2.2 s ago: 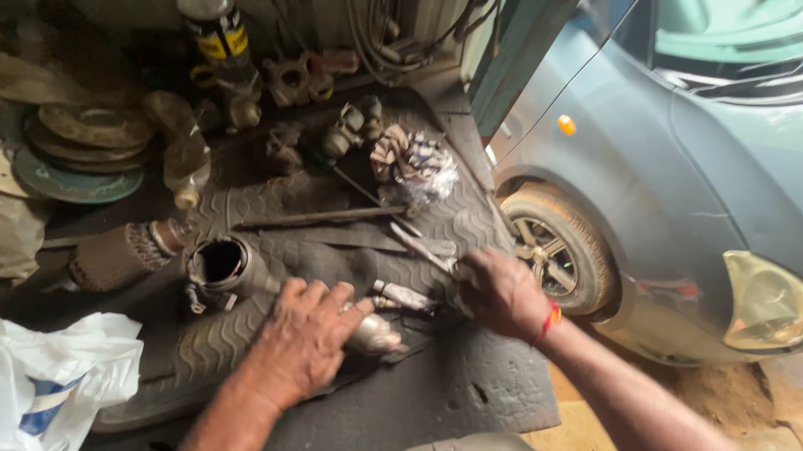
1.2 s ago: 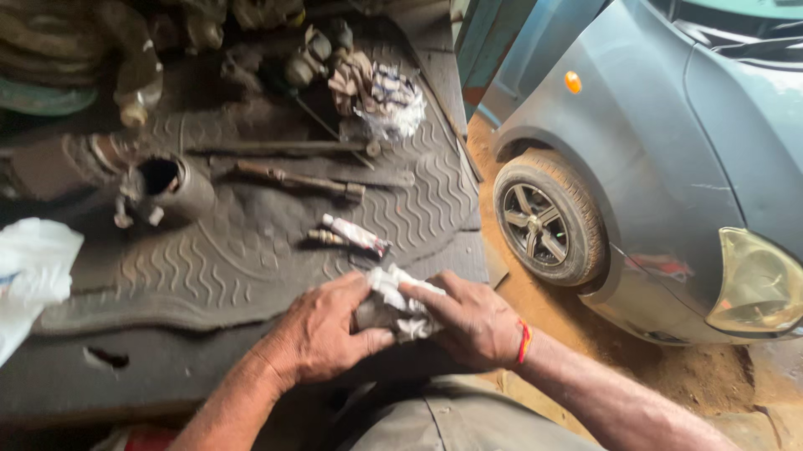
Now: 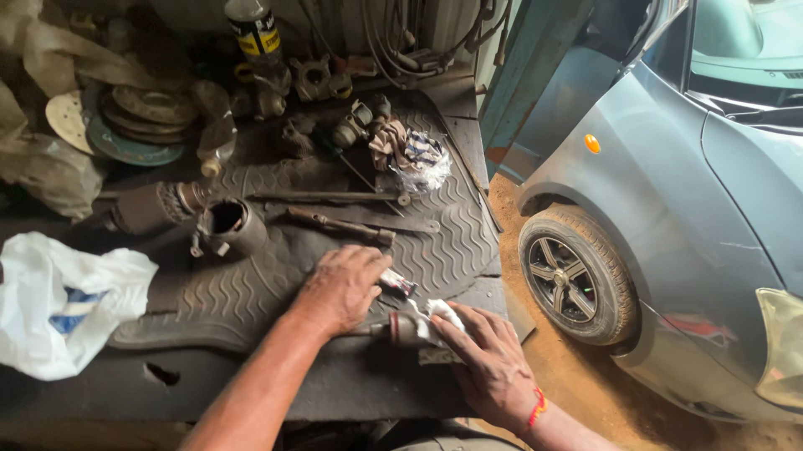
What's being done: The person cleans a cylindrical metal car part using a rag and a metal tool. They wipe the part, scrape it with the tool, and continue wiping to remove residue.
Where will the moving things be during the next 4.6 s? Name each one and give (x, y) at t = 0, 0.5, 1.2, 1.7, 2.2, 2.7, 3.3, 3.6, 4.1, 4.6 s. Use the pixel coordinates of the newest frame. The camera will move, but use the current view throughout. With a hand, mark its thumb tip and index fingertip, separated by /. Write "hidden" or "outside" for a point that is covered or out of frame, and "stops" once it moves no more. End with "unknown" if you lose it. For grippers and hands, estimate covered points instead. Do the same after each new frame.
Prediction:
cylindrical metal armature with shaft: (414, 330) (416, 330) (416, 330) (414, 324) (398, 315) (383, 322) (384, 331) (369, 341) (385, 327) (396, 337)
white rag: (438, 326) (439, 324) (440, 327) (438, 320) (416, 308) (412, 325) (483, 253) (377, 326) (508, 277) (435, 340)
small squeeze tube with spark plug: (393, 283) (338, 281) (172, 256) (158, 243) (153, 264) stops
left hand: (381, 289)/(389, 255) (328, 288)/(326, 281) (168, 266)/(156, 259) (155, 259)/(137, 244) (361, 347)/(349, 279) (381, 350)/(384, 296) (383, 353)/(381, 305) (373, 337)/(378, 314) (397, 356)/(388, 301) (412, 360)/(380, 325)
right hand: (457, 365)/(437, 318) (456, 364)/(437, 316) (457, 362)/(439, 317) (458, 360)/(438, 308) (447, 345)/(419, 296) (430, 342)/(412, 301) (504, 245)/(487, 234) (401, 361)/(390, 308) (527, 268)/(507, 258) (445, 364)/(431, 318)

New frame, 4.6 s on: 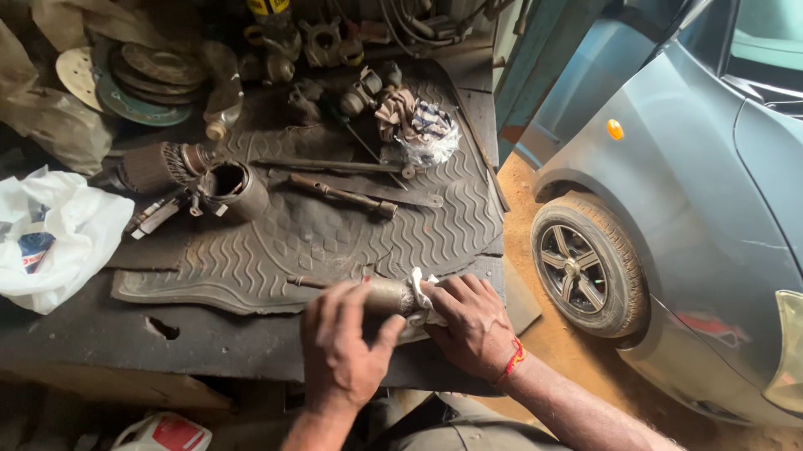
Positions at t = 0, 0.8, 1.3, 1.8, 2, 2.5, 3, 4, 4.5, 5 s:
cylindrical metal armature with shaft: (383, 296) (342, 229) (348, 227) (352, 255) (373, 245) (366, 243) (368, 243) (342, 261) (344, 260) (336, 254)
white rag: (422, 303) (364, 288) (332, 151) (310, 222) (385, 226) (308, 198) (359, 229) (354, 298) stops
left hand: (396, 320)/(366, 281) (367, 235)/(346, 208) (371, 250)/(357, 219) (384, 275)/(386, 255) (388, 269)/(372, 235) (394, 264)/(388, 234) (381, 271)/(373, 236) (359, 274)/(347, 240) (361, 274)/(347, 237) (360, 272)/(342, 232)
right hand: (430, 328)/(420, 281) (388, 319)/(382, 292) (356, 160)/(354, 136) (346, 257)/(338, 217) (432, 235)/(421, 214) (346, 214)/(339, 184) (388, 259)/(377, 229) (419, 267)/(428, 236) (422, 257)/(426, 241) (409, 262)/(415, 251)

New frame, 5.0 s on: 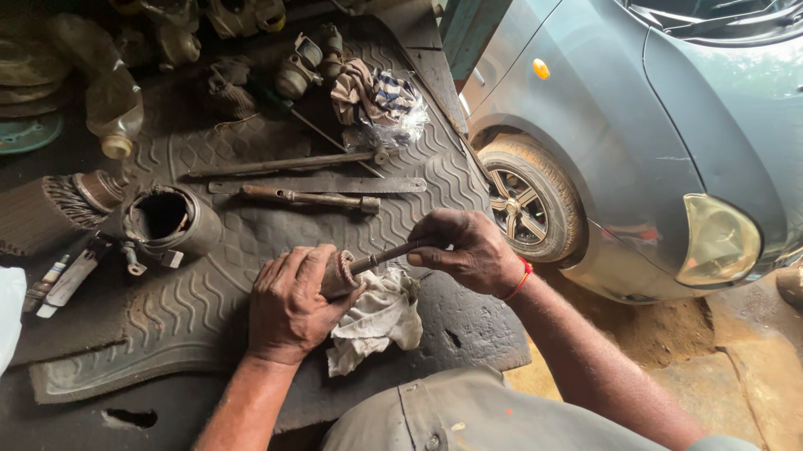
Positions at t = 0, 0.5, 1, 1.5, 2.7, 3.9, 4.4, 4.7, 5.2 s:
cylindrical metal armature with shaft: (331, 276) (335, 269) (340, 270) (334, 267) (368, 285) (402, 294) (404, 282) stops
metal socket wrench: (311, 198) (311, 198) (311, 198) (311, 198) (526, 228) (613, 294) (577, 311) (572, 309) (584, 273)
left hand: (364, 287)/(331, 250) (364, 284)/(333, 236) (377, 286)/(333, 236) (376, 275)/(344, 233) (417, 275)/(403, 273) (477, 288)/(480, 264) (477, 269)/(479, 274) (481, 268)/(475, 266) (489, 272)/(472, 269)
right hand: (412, 260)/(412, 246) (428, 250)/(424, 222) (431, 256)/(430, 221) (438, 248)/(435, 216) (514, 267)/(510, 248) (568, 297)/(568, 285) (578, 308)/(559, 294) (568, 311)/(555, 283) (582, 283)/(574, 257)

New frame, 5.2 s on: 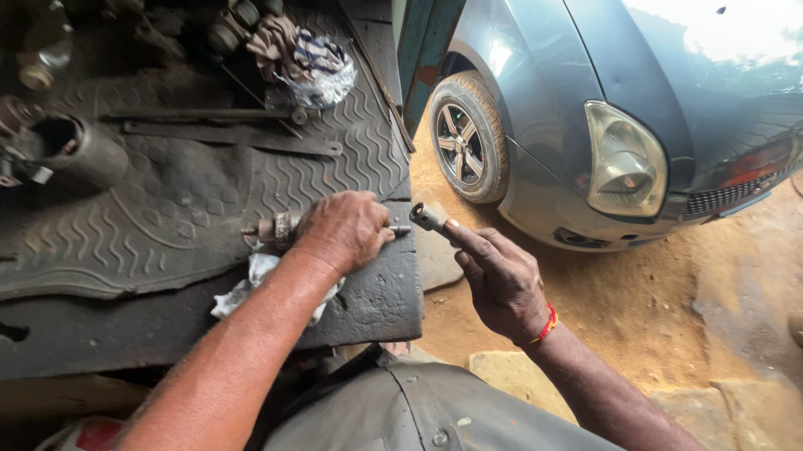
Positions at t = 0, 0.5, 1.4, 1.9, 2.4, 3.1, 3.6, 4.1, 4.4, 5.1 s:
metal socket wrench: (458, 241) (448, 241) (445, 231) (456, 226) (448, 217) (441, 223) (449, 238) (447, 230) (441, 227) (430, 208)
left hand: (393, 240)/(381, 236) (396, 240)/(381, 234) (395, 241)/(376, 234) (398, 235)/(380, 224) (393, 239)/(375, 232) (387, 245)/(363, 239) (396, 237)/(377, 230) (397, 232)/(378, 228) (395, 230)/(374, 219) (393, 237)/(362, 226)
right hand: (461, 253)/(449, 223) (457, 255)/(428, 224) (446, 244)/(431, 212) (456, 241)/(438, 208) (453, 239)/(445, 202) (447, 242)/(434, 208) (449, 251)/(438, 221) (448, 242)/(440, 212) (443, 239)/(429, 208) (437, 225)/(419, 195)

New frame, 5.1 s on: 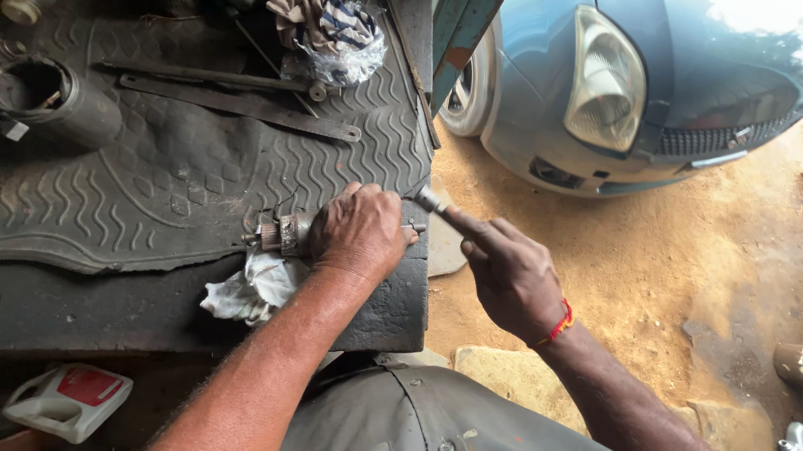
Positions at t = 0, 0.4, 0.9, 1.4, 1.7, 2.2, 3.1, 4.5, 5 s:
cylindrical metal armature with shaft: (314, 233) (309, 233) (308, 228) (305, 233) (307, 232) (310, 233) (312, 224) stops
metal socket wrench: (464, 225) (456, 235) (462, 231) (469, 244) (476, 257) (479, 270) (437, 236) (466, 233) (444, 220)
left hand: (411, 242)/(380, 224) (411, 239)/(381, 220) (409, 242)/(381, 225) (409, 245)/(398, 220) (406, 245)/(408, 226) (411, 253)/(413, 238) (407, 245)/(404, 230) (409, 221)/(402, 215) (411, 228)/(398, 223)
right hand: (466, 242)/(451, 207) (459, 251)/(440, 228) (460, 247)/(441, 211) (463, 258)/(461, 222) (473, 271)/(469, 235) (475, 287)/(472, 252) (415, 241)/(435, 225) (461, 241)/(466, 214) (421, 231)/(445, 218)

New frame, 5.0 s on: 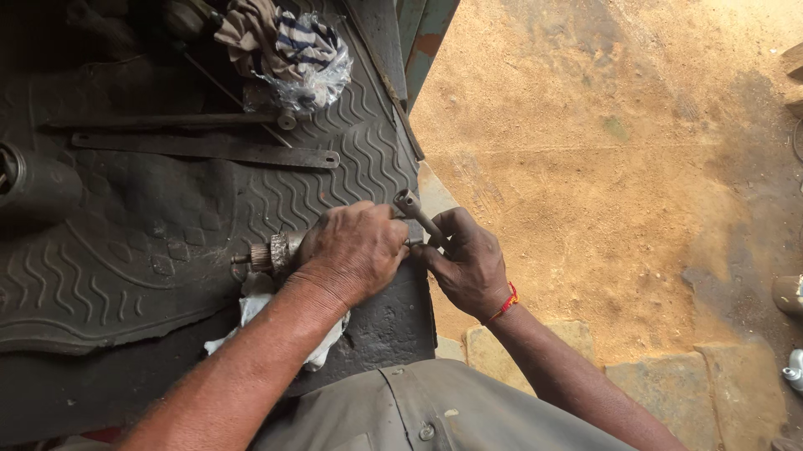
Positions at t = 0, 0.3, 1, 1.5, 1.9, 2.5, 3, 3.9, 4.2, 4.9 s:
cylindrical metal armature with shaft: (305, 252) (306, 252) (304, 256) (300, 268) (296, 272) (303, 268) (302, 261) (301, 264) (297, 265) (302, 269)
metal socket wrench: (437, 234) (448, 238) (435, 243) (430, 242) (431, 241) (438, 244) (465, 259) (462, 257) (455, 248) (451, 261)
left hand: (405, 247)/(390, 243) (409, 249)/(393, 245) (403, 255)/(387, 253) (407, 260)/(391, 253) (407, 258)/(393, 250) (409, 252)/(392, 239) (412, 255)/(396, 247) (407, 250)/(387, 240) (401, 247)/(386, 225) (401, 248)/(388, 208)
right hand: (415, 248)/(438, 233) (427, 252)/(445, 241) (412, 250)/(430, 240) (414, 255)/(425, 254) (411, 251)/(425, 253) (422, 253)/(434, 253) (449, 267)/(460, 266) (457, 267)/(449, 236) (459, 268)/(448, 232) (456, 278)/(439, 246)

